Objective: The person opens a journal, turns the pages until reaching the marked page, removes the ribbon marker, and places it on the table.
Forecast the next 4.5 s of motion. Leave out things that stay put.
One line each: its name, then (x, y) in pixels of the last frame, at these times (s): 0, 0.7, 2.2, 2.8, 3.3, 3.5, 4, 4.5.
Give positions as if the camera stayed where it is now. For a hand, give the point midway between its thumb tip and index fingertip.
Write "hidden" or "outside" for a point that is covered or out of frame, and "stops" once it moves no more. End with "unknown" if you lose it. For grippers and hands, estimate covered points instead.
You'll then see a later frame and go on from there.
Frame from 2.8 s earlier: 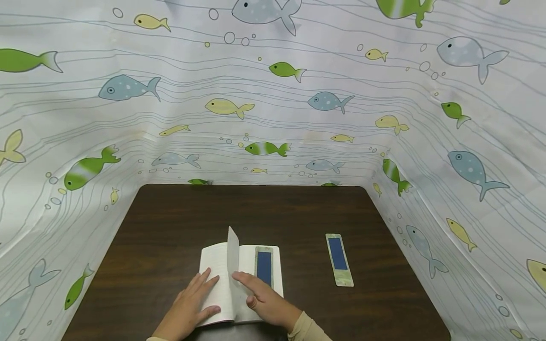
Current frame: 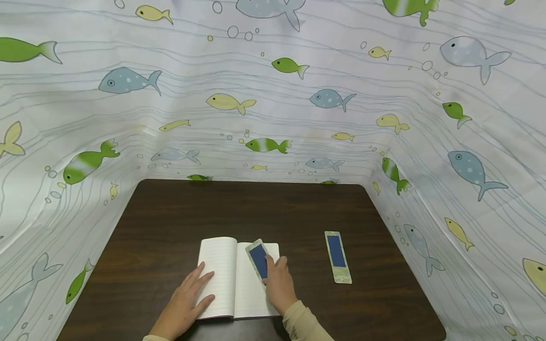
brown-covered journal: (237, 278) (238, 278) (239, 277) (245, 276) (256, 276) (262, 276) stops
pale green and blue bookmark: (263, 264) (347, 245) (365, 256) stops
left hand: (209, 288) (209, 287) (211, 286) (229, 286) (248, 288) (260, 289) (254, 285) (254, 303)
right hand: (260, 271) (350, 244) (311, 249) (264, 275) (267, 285) (268, 277) (275, 262) (272, 267)

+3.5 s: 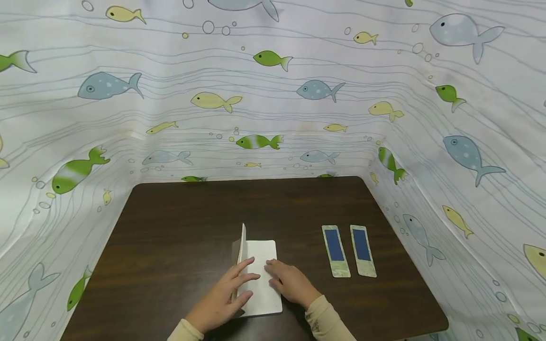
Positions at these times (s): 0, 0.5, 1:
left hand: (250, 288) (246, 284) (248, 302)
right hand: (262, 276) (268, 260) (266, 265)

